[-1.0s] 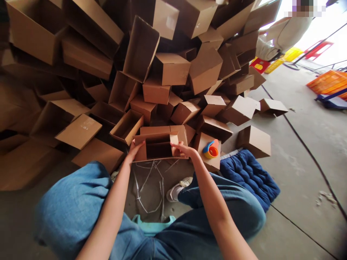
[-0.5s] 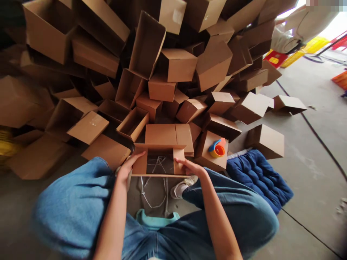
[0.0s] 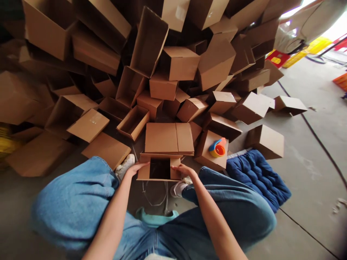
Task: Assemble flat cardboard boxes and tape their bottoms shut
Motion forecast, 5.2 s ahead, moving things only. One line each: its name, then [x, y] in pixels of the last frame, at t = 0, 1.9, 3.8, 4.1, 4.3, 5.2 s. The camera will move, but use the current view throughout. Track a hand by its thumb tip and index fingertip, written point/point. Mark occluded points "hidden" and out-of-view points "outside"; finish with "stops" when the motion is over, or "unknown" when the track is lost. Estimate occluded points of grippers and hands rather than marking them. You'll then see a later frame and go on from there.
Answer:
right hand: [170, 166]/[174, 167] [170, 162]/[174, 161] [172, 164]/[179, 163] [172, 163]/[177, 161] [168, 165]/[170, 163] [155, 176]/[165, 174]

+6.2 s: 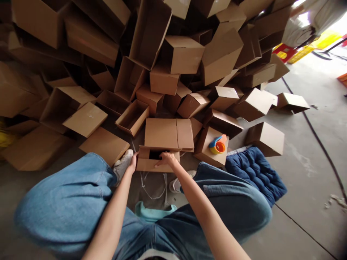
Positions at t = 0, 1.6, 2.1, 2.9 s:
left hand: [138, 152]/[139, 152] [139, 150]/[140, 152] [143, 162]/[137, 158] [141, 160]/[139, 161]
right hand: [156, 168]/[159, 160] [156, 169]/[154, 158] [155, 160]/[153, 162] [153, 158]/[154, 164]

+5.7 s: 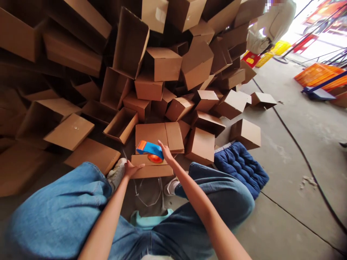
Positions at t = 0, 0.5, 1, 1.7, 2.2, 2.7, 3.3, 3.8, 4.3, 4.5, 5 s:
blue and orange tape dispenser: [151, 151] [149, 166] [150, 164] [147, 165] [142, 166] [144, 165] [152, 165] [152, 167] [154, 164] [156, 163] [156, 157]
right hand: [158, 141]/[159, 151] [154, 155]/[161, 162] [155, 155]/[161, 161] [153, 155]/[160, 162] [146, 158]/[154, 164] [146, 157]/[154, 163] [152, 158]/[162, 163] [154, 160]/[164, 165] [158, 156]/[166, 162] [160, 153]/[168, 161] [161, 147]/[169, 154]

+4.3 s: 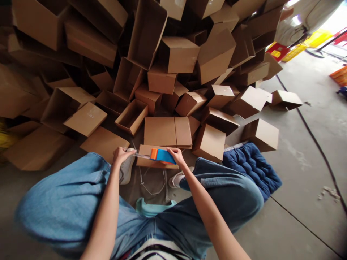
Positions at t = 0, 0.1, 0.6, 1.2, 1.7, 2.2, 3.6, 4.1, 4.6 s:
blue and orange tape dispenser: [163, 155] [165, 154] [166, 148] [165, 149] [166, 149] [162, 153] stops
right hand: [167, 148]/[174, 155] [169, 145]/[176, 153] [171, 139]/[178, 147] [165, 138]/[168, 144] [165, 139]/[172, 145] [164, 144]/[173, 151] [163, 146]/[164, 153] stops

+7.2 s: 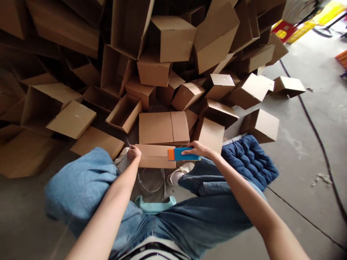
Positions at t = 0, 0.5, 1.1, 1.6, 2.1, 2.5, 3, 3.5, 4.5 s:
blue and orange tape dispenser: [183, 155] [207, 155] [205, 156] [196, 157] [185, 157] [183, 157] stops
right hand: [180, 152]/[189, 154] [206, 153]/[214, 154] [201, 156]/[208, 157] [194, 157]/[197, 155] [183, 157]/[187, 155] [179, 155]/[185, 155] [177, 154]/[182, 154] [177, 153]/[180, 152] [177, 155]/[180, 155]

